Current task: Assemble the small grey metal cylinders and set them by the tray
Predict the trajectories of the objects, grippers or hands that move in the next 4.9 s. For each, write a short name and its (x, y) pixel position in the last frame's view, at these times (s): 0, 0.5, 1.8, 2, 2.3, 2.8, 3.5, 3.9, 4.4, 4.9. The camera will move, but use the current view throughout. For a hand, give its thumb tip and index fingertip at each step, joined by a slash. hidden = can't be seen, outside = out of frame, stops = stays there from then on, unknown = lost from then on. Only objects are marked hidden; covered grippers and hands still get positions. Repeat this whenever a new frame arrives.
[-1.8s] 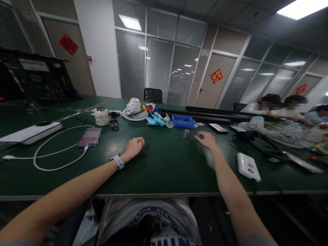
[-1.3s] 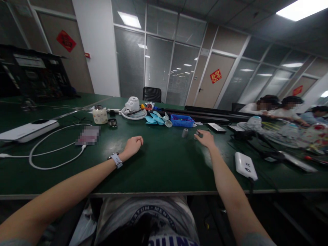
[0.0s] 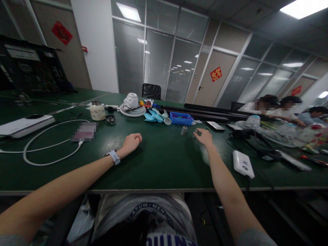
small grey metal cylinder: (183, 131) (183, 131) (183, 131) (183, 131) (183, 131) (155, 141) (161, 140) (161, 140) (162, 140) (168, 135)
left hand: (138, 140)/(141, 143) (138, 139)/(141, 142) (138, 140)/(141, 143) (138, 140)/(141, 143) (139, 139)/(141, 143) (155, 138)/(154, 131) (148, 144)/(148, 138) (149, 145)/(149, 138) (148, 137)/(146, 134) (148, 137)/(146, 135)
right hand: (195, 133)/(196, 129) (199, 130)/(198, 128) (199, 125)/(202, 123) (185, 128)/(190, 121) (178, 132)/(182, 125) (152, 146)/(155, 132) (158, 146)/(160, 133) (157, 146)/(160, 138) (159, 144)/(160, 139) (167, 133)/(167, 134)

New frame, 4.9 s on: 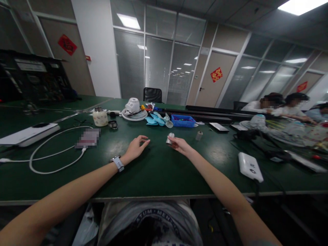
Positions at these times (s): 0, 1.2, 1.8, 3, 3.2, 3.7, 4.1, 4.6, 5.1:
small grey metal cylinder: (170, 139) (190, 134) stops
small grey metal cylinder: (199, 136) (199, 136) hidden (203, 133) (192, 128) (161, 145) (161, 146) (158, 145) (159, 146)
left hand: (150, 141)/(148, 139) (147, 139)/(146, 139) (146, 139)/(146, 139) (148, 141)/(147, 140) (149, 142)/(148, 140) (156, 148)/(161, 143) (157, 148)/(162, 142) (150, 143)/(152, 141) (151, 147)/(152, 144)
right hand: (169, 137)/(169, 138) (149, 149)/(149, 147) (194, 127)/(194, 127) (198, 131)/(203, 130) (186, 129)/(191, 127) (156, 149)/(155, 143) (156, 149)/(156, 146) (154, 149)/(156, 141) (156, 147)/(159, 143)

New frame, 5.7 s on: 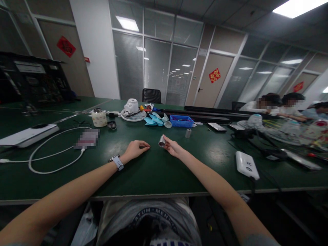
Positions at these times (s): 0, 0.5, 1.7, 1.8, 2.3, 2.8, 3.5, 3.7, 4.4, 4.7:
small grey metal cylinder: (188, 133) (188, 133) (188, 133) (188, 133) (188, 133) (188, 133) (188, 133) (188, 133) (158, 143) (154, 146)
small grey metal cylinder: (162, 141) (161, 140) (198, 134) stops
small black screw: hidden (147, 147) (147, 147) (147, 147) (147, 147) (195, 128) hidden hidden hidden hidden
left hand: (149, 148)/(150, 147) (144, 142)/(148, 142) (140, 142)/(142, 149) (140, 142)/(141, 149) (140, 142)/(141, 148) (141, 142)/(141, 148) (141, 143)/(141, 149) (141, 143)/(142, 149) (149, 142)/(151, 140) (154, 144)/(154, 140)
right hand: (163, 136)/(162, 139) (158, 146)/(160, 138) (197, 132)/(204, 127) (195, 130)/(201, 122) (146, 149)/(146, 145) (195, 129)/(194, 128) (198, 130)/(199, 129) (191, 131)/(195, 129) (157, 146)/(160, 142) (153, 151)/(154, 145)

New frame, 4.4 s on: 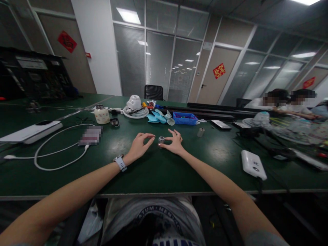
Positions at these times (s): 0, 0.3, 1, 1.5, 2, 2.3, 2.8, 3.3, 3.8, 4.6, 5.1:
small grey metal cylinder: (161, 141) (158, 144) (164, 142) (164, 142) (172, 136) (185, 129) (189, 132) stops
left hand: (153, 140)/(155, 137) (157, 142)/(158, 138) (152, 146)/(151, 140) (153, 142)/(152, 139) (150, 139)/(150, 139) (150, 139)/(151, 140) (150, 139)/(151, 140) (145, 137)/(145, 133) (145, 138)/(145, 134) (146, 139)/(146, 136) (146, 139)/(147, 138)
right hand: (160, 144)/(163, 140) (156, 149)/(158, 143) (162, 145)/(166, 141) (162, 140)/(163, 141) (173, 130)/(171, 135) (180, 128)/(182, 126) (186, 132)/(188, 130) (154, 148)/(152, 141) (153, 149)/(149, 146) (191, 127)/(189, 125) (190, 128)/(189, 126)

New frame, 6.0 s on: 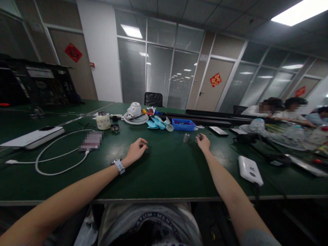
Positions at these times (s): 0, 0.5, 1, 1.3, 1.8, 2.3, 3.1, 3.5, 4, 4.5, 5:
small grey metal cylinder: (199, 138) (168, 140) (158, 149) (158, 150) (159, 151) (157, 151) (165, 145) (197, 131) (199, 137) stops
small black screw: hidden hidden hidden hidden hidden hidden (149, 152) (149, 152) (149, 152) (149, 152) (159, 144)
left hand: (146, 145)/(147, 143) (149, 144)/(149, 142) (156, 147)/(154, 139) (157, 146)/(153, 137) (159, 148)/(156, 138) (151, 149)/(149, 143) (141, 147)/(145, 146) (141, 148)/(145, 147) (141, 148)/(145, 147) (140, 146)/(141, 140) (141, 147)/(142, 140)
right hand: (197, 137)/(200, 134) (167, 140)/(169, 134) (153, 154)/(156, 148) (152, 155)/(158, 152) (153, 155)/(161, 152) (153, 156)/(159, 152) (164, 140)/(165, 143) (193, 131)/(197, 129) (196, 136)/(203, 132) (151, 151)/(149, 148) (162, 143)/(161, 143)

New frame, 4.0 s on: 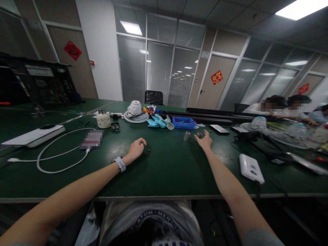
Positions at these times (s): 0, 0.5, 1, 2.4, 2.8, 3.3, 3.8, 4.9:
small black screw: (149, 150) (149, 150) (160, 142) hidden hidden hidden hidden hidden
left hand: (141, 146)/(145, 145) (140, 144)/(141, 138) (142, 145)/(142, 139) (143, 146)/(143, 139) stops
right hand: (197, 135)/(204, 130) (152, 150)/(150, 147) (163, 141)/(161, 141) (201, 132)/(200, 132) stops

